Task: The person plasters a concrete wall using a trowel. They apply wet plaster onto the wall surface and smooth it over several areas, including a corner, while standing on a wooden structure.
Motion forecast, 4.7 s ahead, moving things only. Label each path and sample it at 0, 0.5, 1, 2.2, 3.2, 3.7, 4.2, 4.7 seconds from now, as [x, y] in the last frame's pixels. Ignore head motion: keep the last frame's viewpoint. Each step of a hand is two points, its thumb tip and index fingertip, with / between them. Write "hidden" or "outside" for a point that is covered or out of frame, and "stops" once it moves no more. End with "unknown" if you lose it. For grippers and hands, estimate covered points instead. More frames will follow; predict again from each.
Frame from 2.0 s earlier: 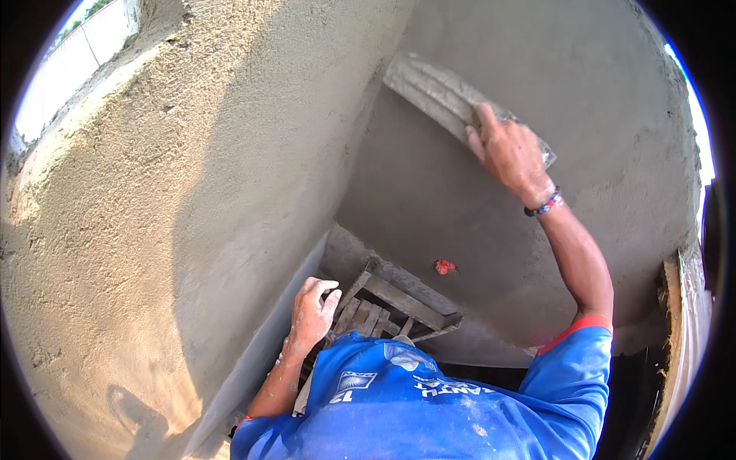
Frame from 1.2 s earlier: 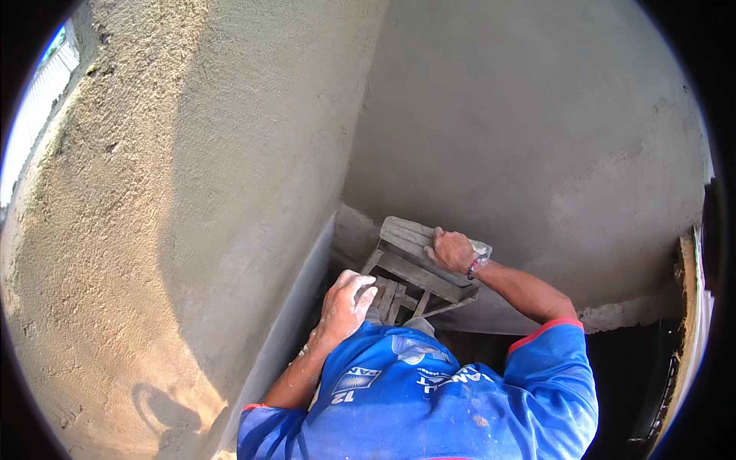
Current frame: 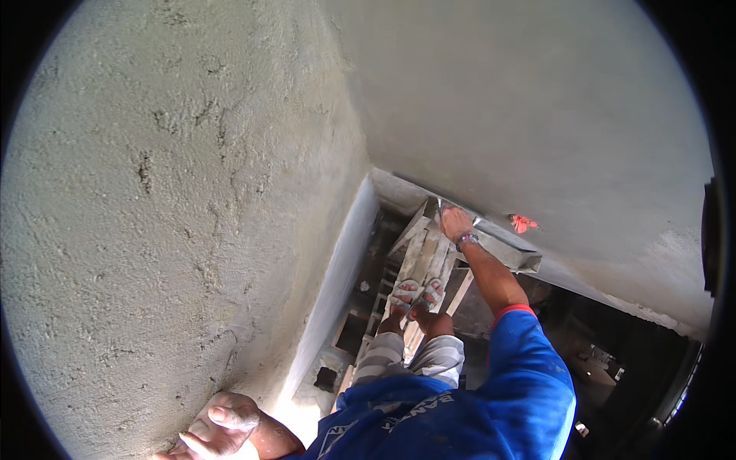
long rectangular plastering trowel: [451, 205] [531, 146] [451, 213] [552, 179] [436, 174] [651, 106] [436, 212] [485, 173]
left hand: [211, 414]/[176, 433] [205, 402]/[179, 410] [207, 408]/[176, 418] unknown
right hand: [439, 215]/[445, 216] [528, 197]/[541, 209] [442, 233]/[451, 231] [527, 228]/[531, 225] [427, 195]/[439, 191] [580, 186]/[581, 198] [431, 229]/[436, 228] [475, 203]/[487, 202]

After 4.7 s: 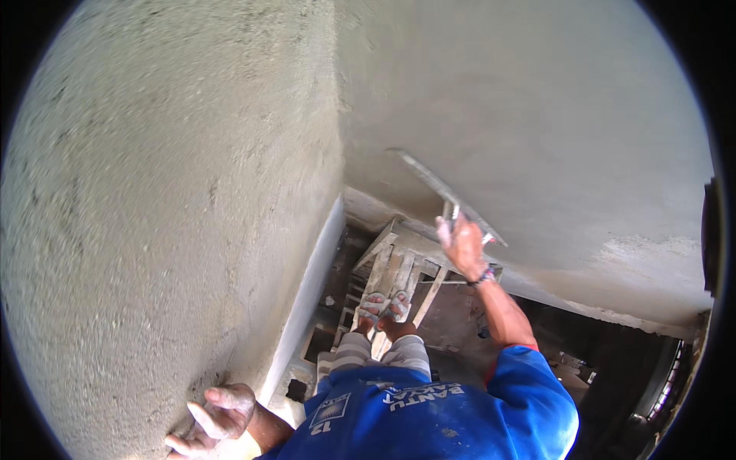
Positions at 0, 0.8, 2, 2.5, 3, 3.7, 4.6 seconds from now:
long rectangular plastering trowel: [450, 195] [408, 225] [403, 233] [412, 215] [599, 175] [418, 231] [604, 228]
left hand: [212, 392]/[188, 405] [207, 392]/[180, 400] [196, 390]/[175, 399] [204, 389]/[181, 394] [199, 382]/[181, 383] [203, 388]/[183, 388] [211, 376]/[196, 375]
right hand: [440, 221]/[451, 221] [400, 239]/[404, 238] [401, 251]/[404, 247] [408, 231]/[414, 227] [588, 243]/[590, 243] [408, 241]/[412, 241] [583, 286]/[591, 276]

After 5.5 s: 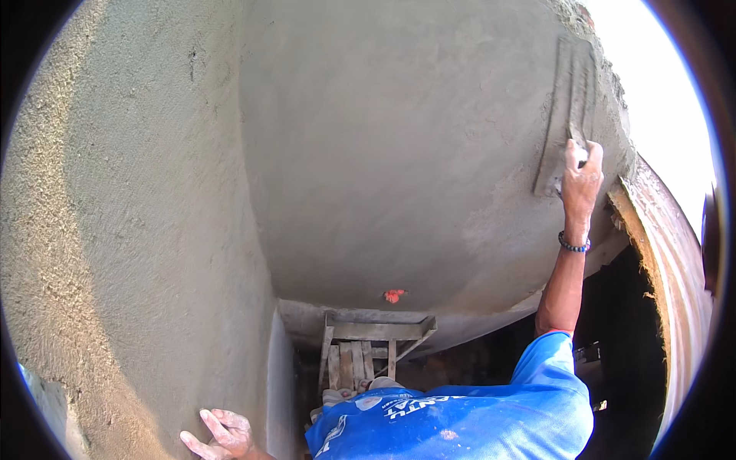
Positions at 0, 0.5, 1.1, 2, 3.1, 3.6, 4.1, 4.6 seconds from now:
long rectangular plastering trowel: [568, 118] [451, 179] [467, 182] [443, 185] [398, 216] [373, 214] [397, 103] [386, 311]
right hand: [566, 138]/[578, 139] [469, 206]/[476, 180] [486, 211]/[495, 187] [464, 208]/[468, 183] [410, 215]/[412, 193] [382, 225]/[378, 203] [417, 121]/[423, 98] [391, 316]/[399, 303]

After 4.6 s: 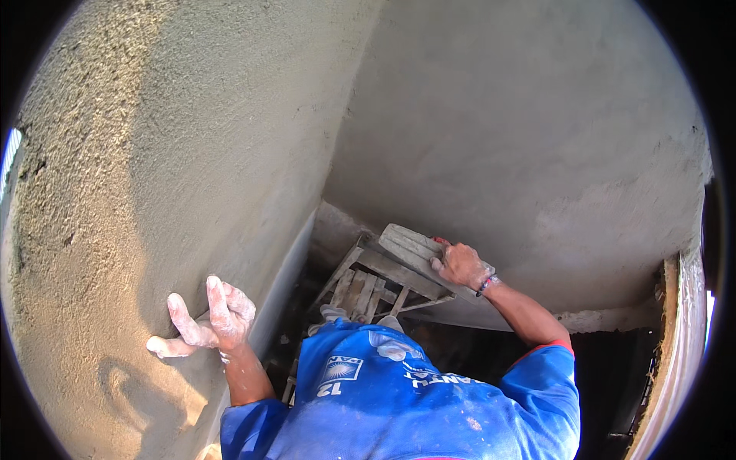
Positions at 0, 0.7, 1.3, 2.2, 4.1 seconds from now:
long rectangular plastering trowel: [431, 255] [378, 257] [400, 208] [399, 290] [434, 279]
left hand: [224, 283]/[213, 274] [206, 290]/[189, 286] [212, 293]/[192, 291] [212, 289]/[196, 284] [335, 310]/[329, 313]
right hand: [434, 262]/[446, 253] [373, 270]/[377, 271] [393, 225]/[403, 222] [391, 306]/[400, 302] [427, 304]/[436, 304]

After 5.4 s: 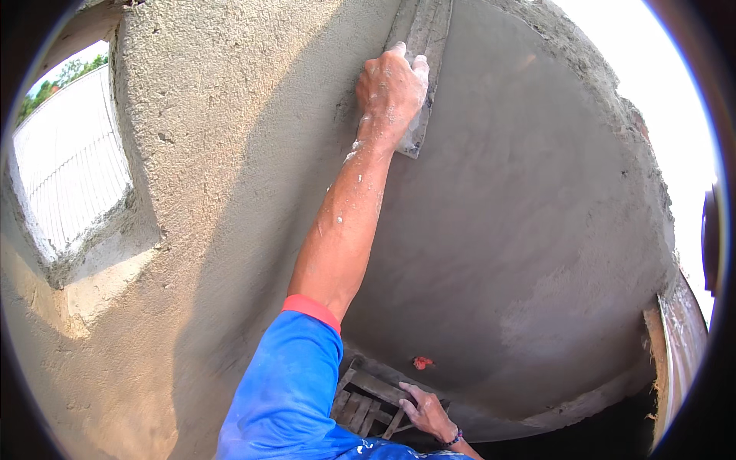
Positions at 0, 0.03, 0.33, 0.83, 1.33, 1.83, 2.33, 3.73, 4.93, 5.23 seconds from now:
long rectangular plastering trowel: [415, 63] [415, 68] [395, 140] [406, 197] [429, 219] [469, 131] [405, 235] [416, 194] [440, 324] [498, 188]
left hand: [425, 66]/[398, 51] [423, 65]/[397, 53] [397, 152]/[376, 138] [399, 220]/[382, 196] [430, 239]/[415, 215] [469, 148]/[448, 127] [404, 260]/[388, 238] [414, 217]/[395, 192] [432, 343]/[434, 322] [503, 205]/[493, 171]
right hand: [402, 403]/[403, 384] [403, 403]/[403, 385] [402, 405]/[401, 390] [398, 412]/[394, 396] [410, 418]/[408, 402] [409, 416]/[406, 401] [408, 414]/[405, 399] [404, 413]/[402, 398] [404, 421]/[403, 409] [407, 418]/[407, 406]

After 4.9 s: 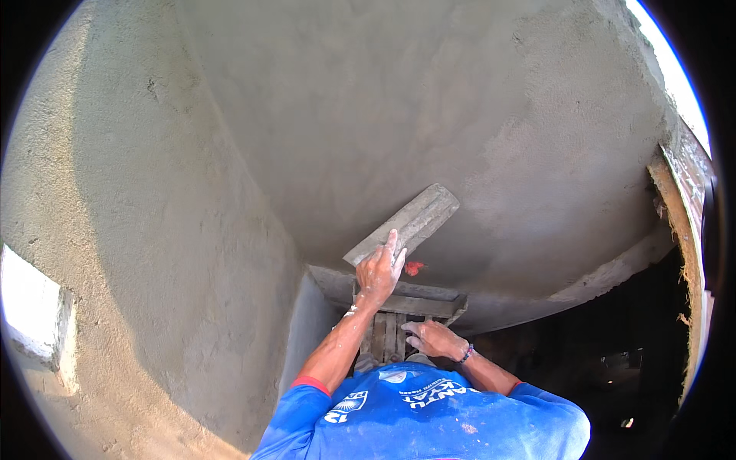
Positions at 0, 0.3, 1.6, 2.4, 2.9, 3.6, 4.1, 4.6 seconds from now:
long rectangular plastering trowel: [401, 228] [374, 54] [387, 276] [343, 210] [361, 249] [412, 177] [350, 290] [347, 253]
left hand: [401, 251]/[392, 228] [391, 71]/[358, 38] [393, 288]/[379, 278] [352, 212]/[340, 213] [361, 256]/[353, 253] [425, 213]/[399, 195] [347, 291]/[353, 292] [341, 253]/[345, 253]
right hand: [410, 341]/[406, 327] [412, 336]/[409, 322] [441, 337]/[438, 326] [470, 342]/[468, 332] [452, 323]/[449, 313] [454, 327]/[446, 317] [471, 354]/[465, 350] [468, 353]/[461, 354]

